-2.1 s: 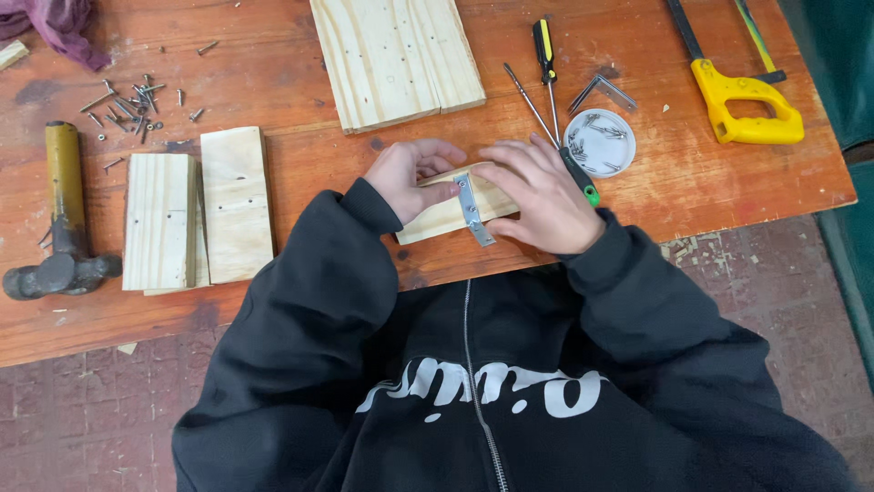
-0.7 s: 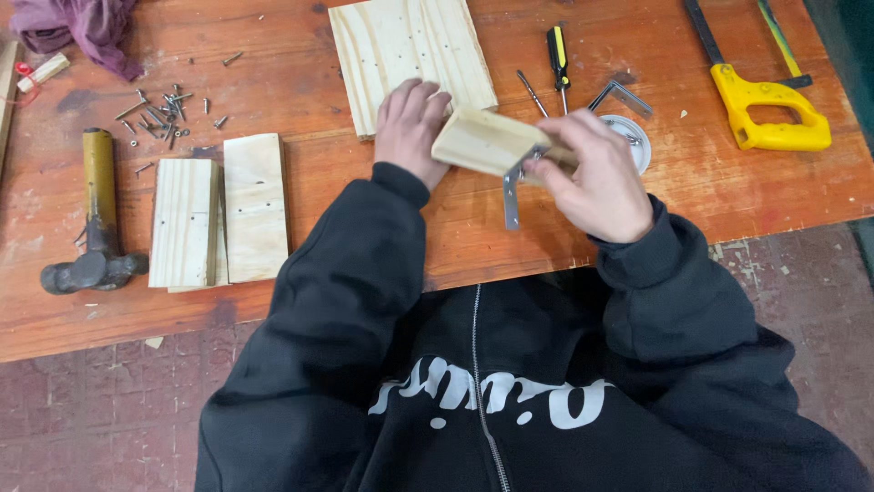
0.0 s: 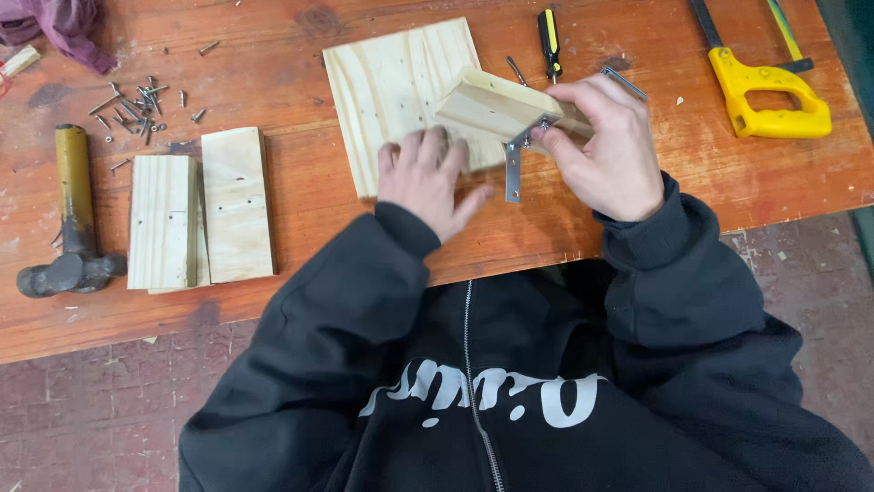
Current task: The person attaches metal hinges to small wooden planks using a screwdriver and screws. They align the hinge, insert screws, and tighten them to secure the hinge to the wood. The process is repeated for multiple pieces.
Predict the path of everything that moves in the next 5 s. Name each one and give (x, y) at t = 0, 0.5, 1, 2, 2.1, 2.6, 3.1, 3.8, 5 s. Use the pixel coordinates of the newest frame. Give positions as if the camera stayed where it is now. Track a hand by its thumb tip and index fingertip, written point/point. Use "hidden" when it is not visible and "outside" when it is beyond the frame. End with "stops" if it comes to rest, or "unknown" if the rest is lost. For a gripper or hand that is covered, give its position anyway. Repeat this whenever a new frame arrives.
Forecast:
narrow wooden plank with metal bracket: (516, 112) (481, 77) (426, 67) stops
wide square wooden board: (412, 107) (441, 155) stops
left hand: (489, 186)/(454, 150) (505, 236)/(466, 191) (426, 158)/(413, 147) (438, 162)/(430, 143) (438, 162)/(428, 144) (438, 160)/(430, 143) (443, 160)/(433, 130) stops
right hand: (541, 127)/(545, 98) (509, 100)/(508, 67) (441, 77)/(431, 54) (432, 75)/(423, 47) (432, 77)/(423, 47) (432, 75)/(422, 45) (432, 83)/(421, 47) (434, 82)/(426, 57) (439, 76)/(425, 56)

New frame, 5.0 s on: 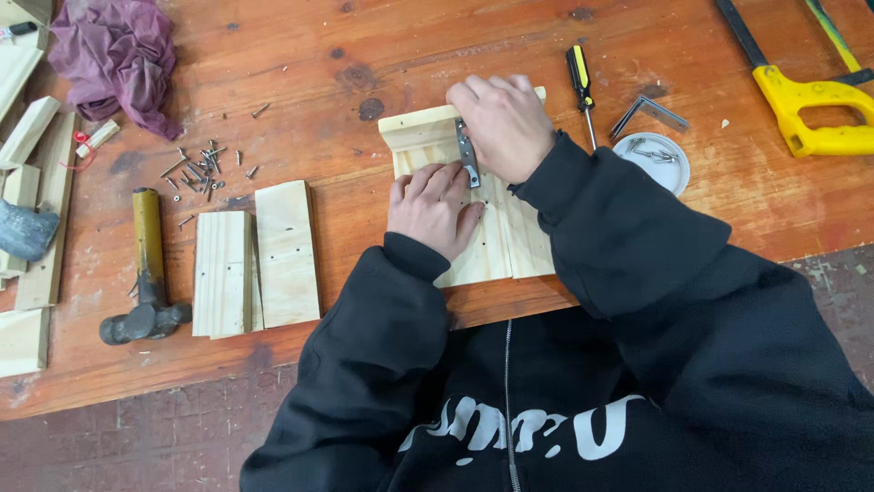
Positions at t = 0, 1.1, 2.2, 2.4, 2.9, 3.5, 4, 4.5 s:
small metal screw: hidden hidden hidden hidden (520, 181) (472, 178) stops
left hand: (479, 203)/(465, 176) (480, 205)/(465, 179) (482, 208)/(476, 190) (481, 211)/(471, 191) (478, 212)/(468, 182) stops
right hand: (471, 125)/(457, 108) (617, 147)/(618, 123) (632, 182)/(627, 178) (638, 180)/(639, 175) (519, 182)/(522, 179) (478, 173)/(473, 173) stops

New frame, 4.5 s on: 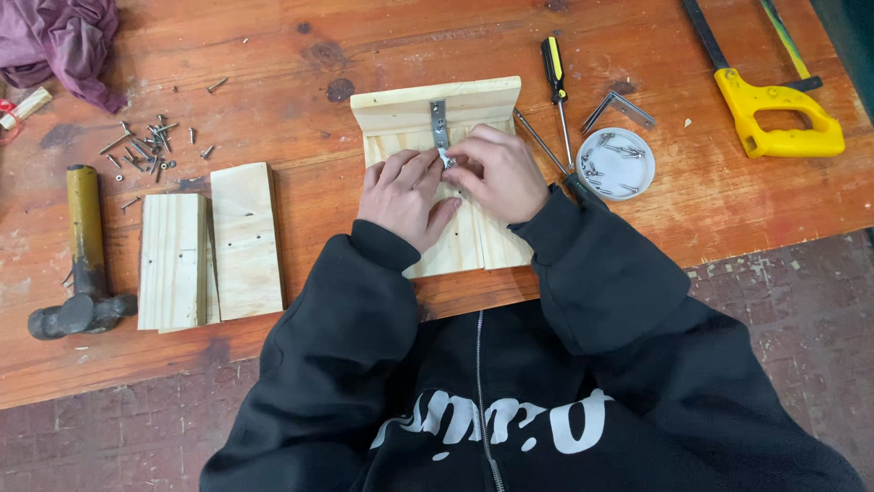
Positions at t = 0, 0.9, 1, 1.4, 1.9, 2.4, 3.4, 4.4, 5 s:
green and black screwdriver: (567, 176) (569, 179) (571, 183) (583, 170) (542, 132) (514, 100) (467, 72) (458, 68) (442, 87)
left hand: (454, 203)/(440, 165) (451, 204)/(440, 169) (452, 203)/(442, 172) (452, 205)/(448, 184) (456, 202)/(449, 182) (455, 201)/(449, 178) (455, 201)/(449, 180) (448, 196)/(437, 185) (447, 194)/(438, 182)
right hand: (451, 166)/(446, 157) (551, 187)/(556, 171) (576, 210)/(591, 184) (596, 202)/(615, 183) (590, 118)/(655, 68) (540, 70)/(584, 9) (462, 38)/outside (450, 38)/(473, 9) (448, 57)/outside

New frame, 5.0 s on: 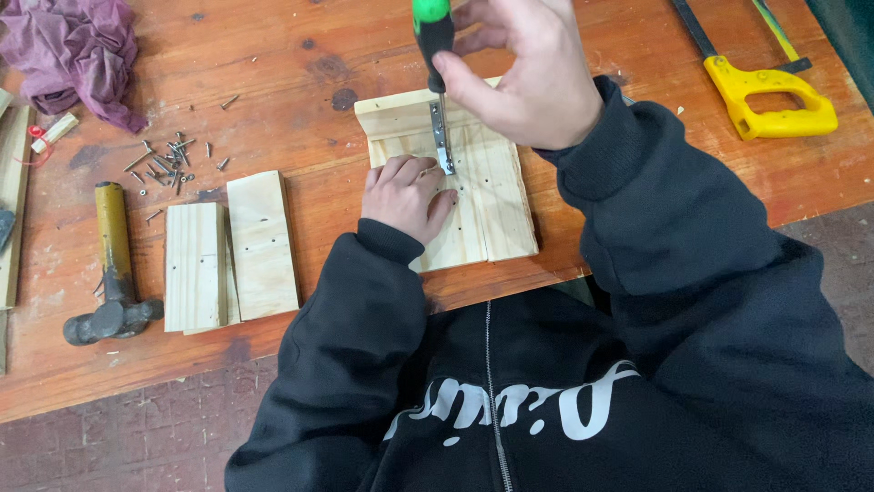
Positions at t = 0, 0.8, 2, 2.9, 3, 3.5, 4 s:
green and black screwdriver: (437, 82) (448, 78) (452, 61) (449, 73) (444, 86) stops
right hand: (440, 54)/outside (448, 56)/outside (442, 64)/(455, 9) (436, 80)/(445, 9) (442, 74)/(447, 12) (432, 67)/(449, 17) (442, 70)/(452, 6)

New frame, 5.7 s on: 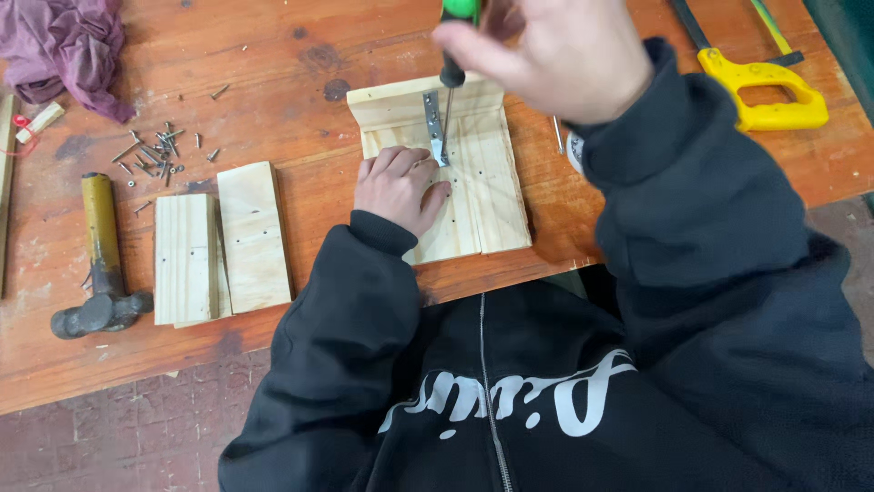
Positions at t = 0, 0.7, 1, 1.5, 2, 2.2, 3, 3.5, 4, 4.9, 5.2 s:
green and black screwdriver: (452, 77) (453, 57) (448, 71) (444, 58) (446, 65) (443, 73) (442, 68) (447, 71) (605, 139) (554, 175) (541, 177)
left hand: (444, 182)/(435, 170) (445, 183)/(435, 169) (444, 182)/(435, 169) (445, 183)/(435, 170) (446, 183)/(434, 171) (445, 182)/(434, 169) (445, 184)/(434, 171) (446, 184)/(435, 169) (466, 217)/(442, 150) (492, 230)/(470, 144) (485, 165)/(471, 129)
right hand: (441, 40)/(468, 16) (427, 60)/(452, 22) (444, 54)/(447, 9) (431, 65)/(440, 13) (427, 66)/(444, 20) (437, 58)/(448, 14) (435, 49)/(443, 10) (427, 61)/(450, 14) (606, 157)/(662, 148) (566, 190)/(589, 188) (590, 154)/(599, 148)

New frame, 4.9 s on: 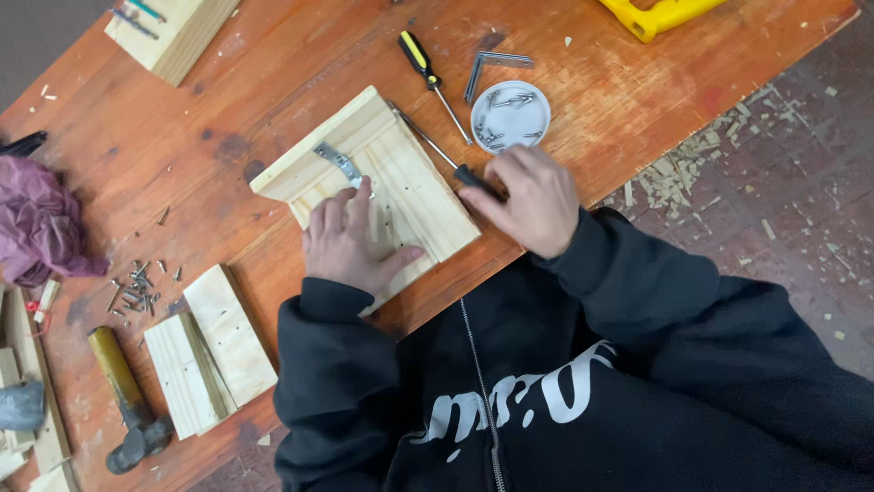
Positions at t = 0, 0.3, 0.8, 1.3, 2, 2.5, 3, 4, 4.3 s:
green and black screwdriver: (462, 172) (458, 174) (458, 174) (458, 174) (458, 174) (458, 174) (458, 174) (399, 101) (329, 111)
small metal screw: hidden hidden (463, 134) (326, 168) (339, 175) stops
left hand: (423, 250)/(368, 179) (387, 195)/(358, 167) (369, 200)/(354, 190) (366, 206)/(336, 185) (371, 207)/(339, 186) (370, 207)/(340, 184) (375, 211)/(348, 183) stops
right hand: (472, 186)/(492, 175) (489, 136)/(497, 126) (471, 134)/(466, 132) (343, 165)/(344, 166) (347, 176)/(349, 174) (342, 175)/(338, 171) (446, 199)/(450, 177) (399, 96)/(404, 44) (311, 87)/(295, 27)

